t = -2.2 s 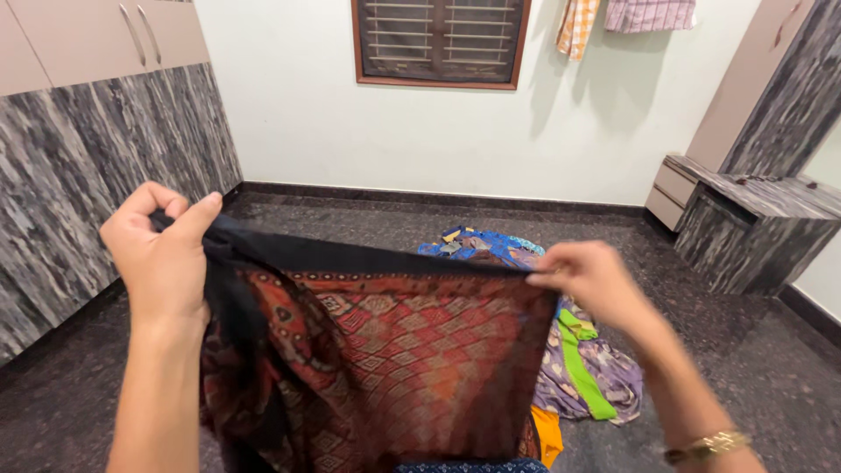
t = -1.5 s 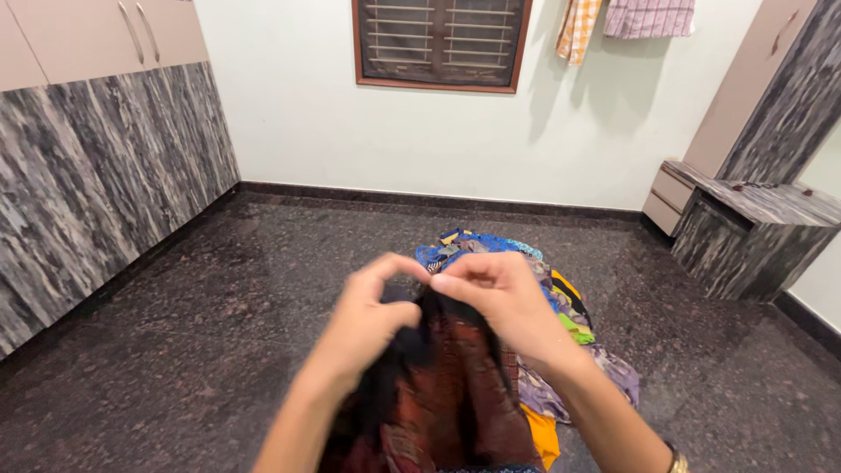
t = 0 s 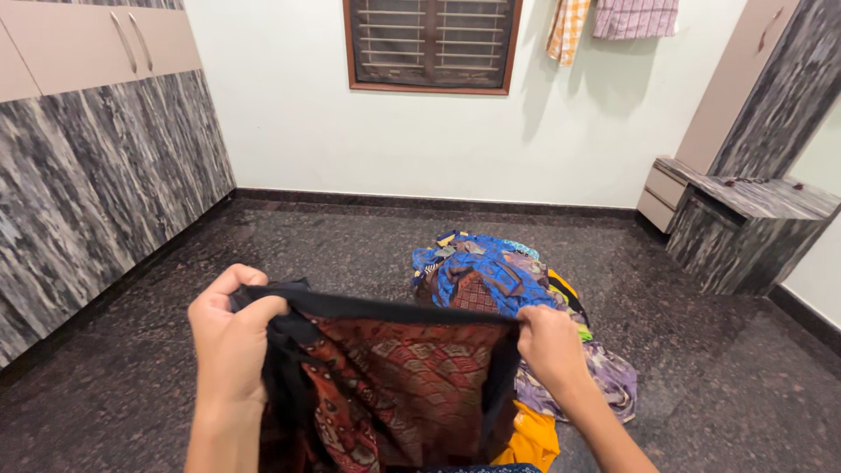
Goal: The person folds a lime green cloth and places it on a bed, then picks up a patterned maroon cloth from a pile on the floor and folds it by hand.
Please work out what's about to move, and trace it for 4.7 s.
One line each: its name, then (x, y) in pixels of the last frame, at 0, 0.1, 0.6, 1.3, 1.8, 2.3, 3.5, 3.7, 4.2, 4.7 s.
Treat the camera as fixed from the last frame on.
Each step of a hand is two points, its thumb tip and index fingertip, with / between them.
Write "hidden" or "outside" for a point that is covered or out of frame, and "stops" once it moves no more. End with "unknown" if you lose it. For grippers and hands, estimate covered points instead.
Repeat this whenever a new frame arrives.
maroon patterned cloth with black border: (388, 388) (382, 389) (359, 403) (330, 423) (340, 435) (337, 433) (378, 429) (404, 436) (360, 442) (333, 446)
left hand: (284, 301)/(264, 295) (270, 303)/(251, 296) (210, 326)/(191, 318) (297, 332)/(278, 327) (326, 344)/(292, 344) (260, 341)/(227, 344) (291, 349)/(272, 343) (382, 385)/(396, 344) (348, 363)/(345, 348) (319, 374)/(312, 359)
right hand: (524, 326)/(518, 318) (522, 332)/(515, 327) (515, 348)/(511, 338) (444, 393)/(434, 379) (399, 438)/(396, 424) (451, 394)/(453, 382) (460, 336)/(457, 340) (392, 350)/(389, 351) (439, 407)/(438, 387) (409, 438)/(415, 418)

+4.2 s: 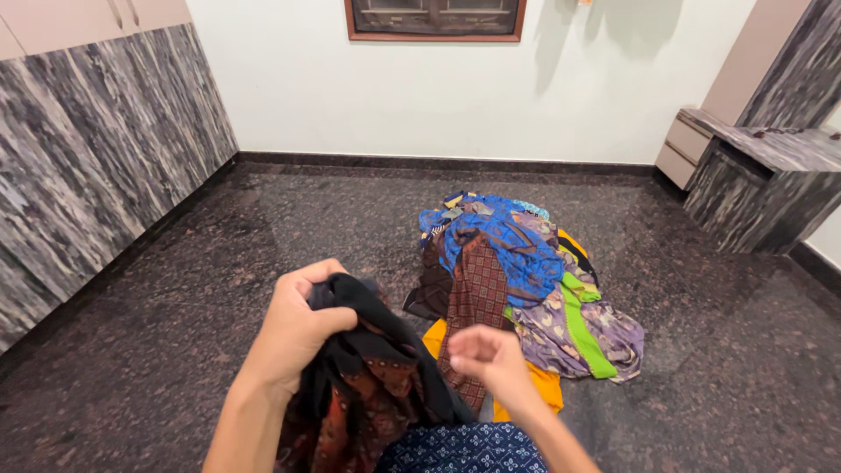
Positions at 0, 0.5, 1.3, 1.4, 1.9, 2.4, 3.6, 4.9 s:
maroon patterned cloth with black border: (368, 394) (342, 398) (328, 405) (325, 403) (329, 395) (341, 375) (375, 370) (318, 384)
left hand: (355, 319)/(350, 303) (325, 329)/(317, 314) (307, 330)/(294, 315) (295, 326)/(281, 311) (219, 317)/(203, 307) (220, 322)/(208, 308) (352, 291)/(337, 278) (276, 326)/(256, 304)
right hand: (448, 362)/(447, 344) (418, 392)/(424, 373) (403, 422)/(420, 404) (408, 408)/(420, 394) (475, 365)/(478, 355) (487, 323)/(485, 311) (418, 402)/(445, 382) (383, 357)/(376, 318)

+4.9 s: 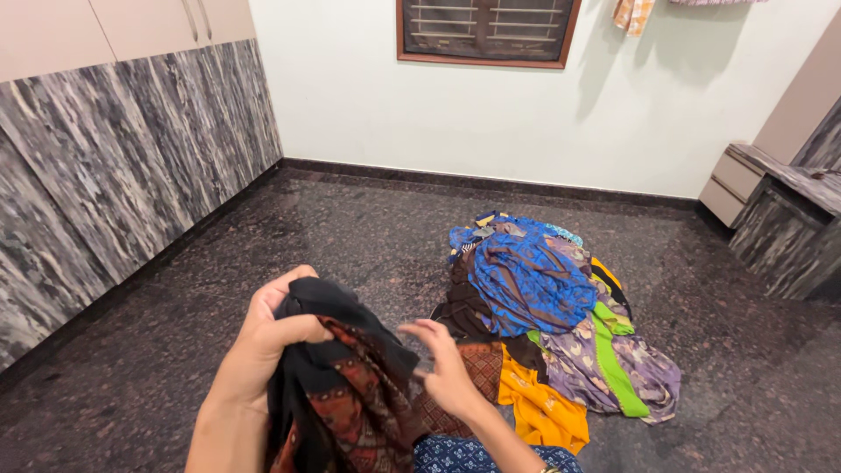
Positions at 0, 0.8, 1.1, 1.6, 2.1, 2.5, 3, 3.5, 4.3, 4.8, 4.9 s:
maroon patterned cloth with black border: (352, 392) (451, 369) (490, 366) (482, 339) (491, 339) (544, 339) (559, 319) (481, 371) (476, 371) (504, 380) (505, 388)
left hand: (325, 330)/(309, 308) (349, 287)/(346, 274) (473, 278)/(455, 232) (457, 161)/(467, 171) (500, 252)/(481, 238) (530, 325)/(494, 313) (402, 324)/(406, 311) (450, 283)/(454, 277) (485, 301)/(488, 297) (491, 302)/(502, 302) (501, 300)/(510, 305)
right hand: (412, 371)/(409, 332) (574, 281)/(566, 287) (542, 257)/(535, 266) (541, 362)/(561, 345) (562, 227)/(519, 232) (597, 183)/(545, 190) (802, 182)/(745, 169) (612, 294)/(612, 250) (521, 338)/(531, 306) (542, 321)/(527, 310) (535, 328)/(525, 311)

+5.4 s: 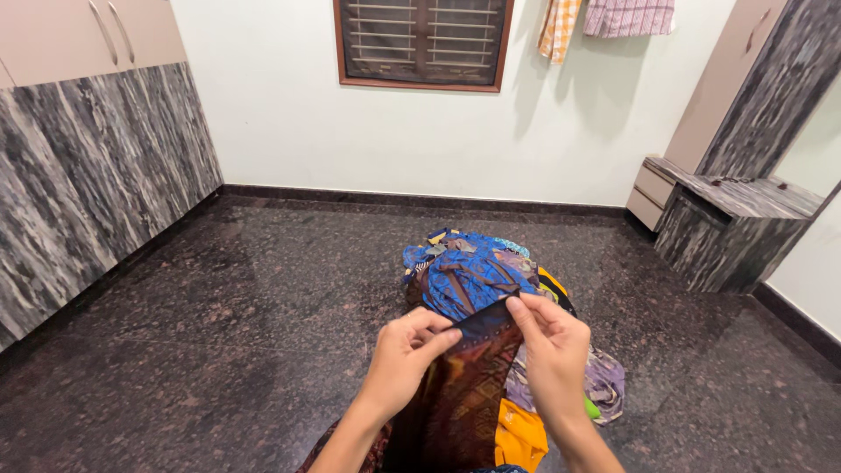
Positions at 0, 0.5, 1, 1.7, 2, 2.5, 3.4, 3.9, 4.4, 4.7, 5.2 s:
maroon patterned cloth with black border: (460, 401) (493, 386) (479, 362) (449, 353) (455, 349) (475, 344) (442, 399) (454, 407) (464, 411) (475, 405) (471, 423)
left hand: (456, 338)/(455, 338) (414, 369)/(409, 364) (223, 206)/(231, 208) (463, 263)/(463, 267) (441, 285)/(442, 262) (288, 308)/(277, 279) (443, 316)/(445, 326) (386, 350)/(383, 332) (271, 343)/(265, 325) (330, 328)/(340, 322) (396, 330)/(396, 338)
right hand: (513, 304)/(506, 296) (627, 258)/(618, 251) (752, 288)/(746, 285) (471, 280)/(467, 260) (473, 272)/(464, 265) (654, 231)/(645, 226) (485, 350)/(481, 332) (506, 336)/(499, 330) (707, 342)/(683, 355) (695, 347)/(675, 361) (568, 345)/(583, 356)

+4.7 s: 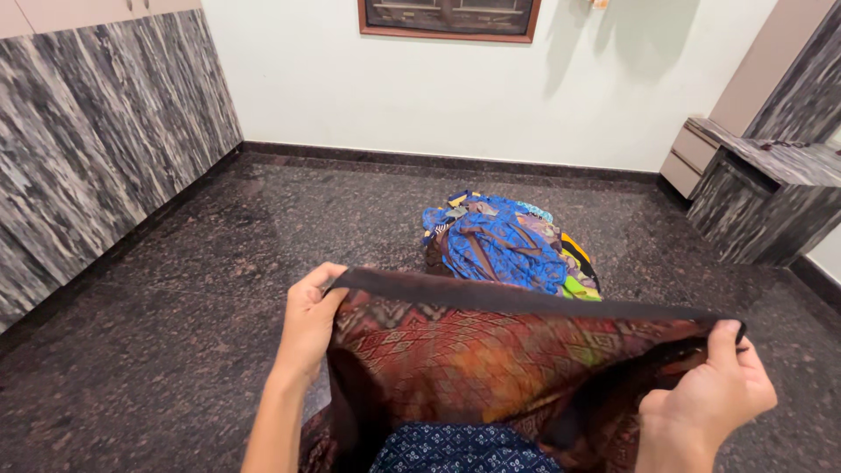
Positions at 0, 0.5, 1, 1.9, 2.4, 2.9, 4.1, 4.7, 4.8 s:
maroon patterned cloth with black border: (493, 368) (489, 385) (470, 408) (470, 380) (463, 404) (484, 376) (477, 370) (479, 371) (473, 360)
left hand: (347, 285)/(357, 279) (414, 289)/(414, 298) (460, 317)/(454, 301) (355, 265)/(357, 271) (476, 326)/(475, 306) (317, 316)/(321, 294) (404, 300)/(402, 281) (283, 248)/(289, 238) (298, 220)/(305, 221)
right hand: (733, 321)/(709, 335) (595, 312)/(609, 325) (484, 311)/(483, 316) (641, 301)/(644, 333) (494, 321)/(486, 312) (680, 306)/(674, 308) (552, 301)/(553, 295) (760, 326)/(754, 334) (730, 311)/(716, 330)

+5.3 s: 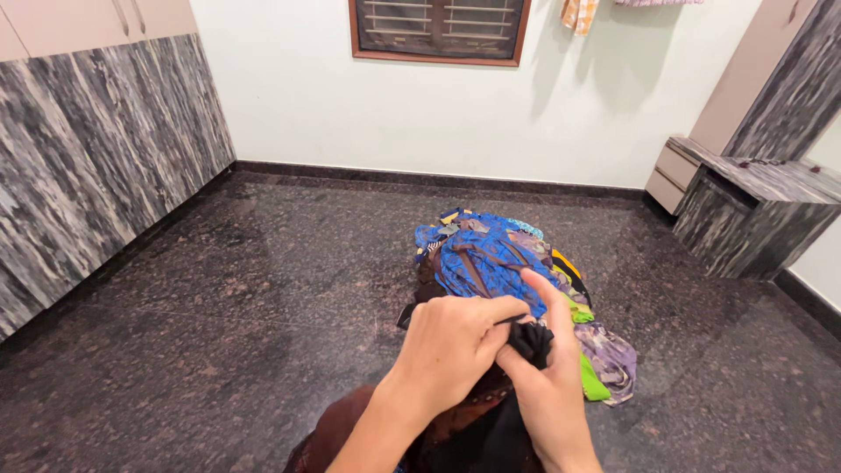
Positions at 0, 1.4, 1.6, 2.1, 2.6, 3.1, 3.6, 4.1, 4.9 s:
maroon patterned cloth with black border: (473, 423) (466, 374) (457, 388) (460, 387) (466, 370) (454, 412) (455, 379) (469, 380) (458, 388)
left hand: (515, 321)/(520, 313) (368, 260)/(362, 272) (454, 296)/(459, 284) (419, 312)/(424, 276) (272, 289)/(275, 266) (454, 317)/(461, 296) (335, 319)/(327, 267) (288, 290)/(287, 284) (398, 320)/(393, 301)
right hand: (498, 346)/(518, 302) (595, 295)/(599, 306) (492, 321)/(506, 290) (498, 321)/(485, 310) (666, 285)/(666, 284) (463, 329)/(457, 301) (557, 298)/(552, 302) (665, 290)/(654, 296) (509, 317)/(502, 317)

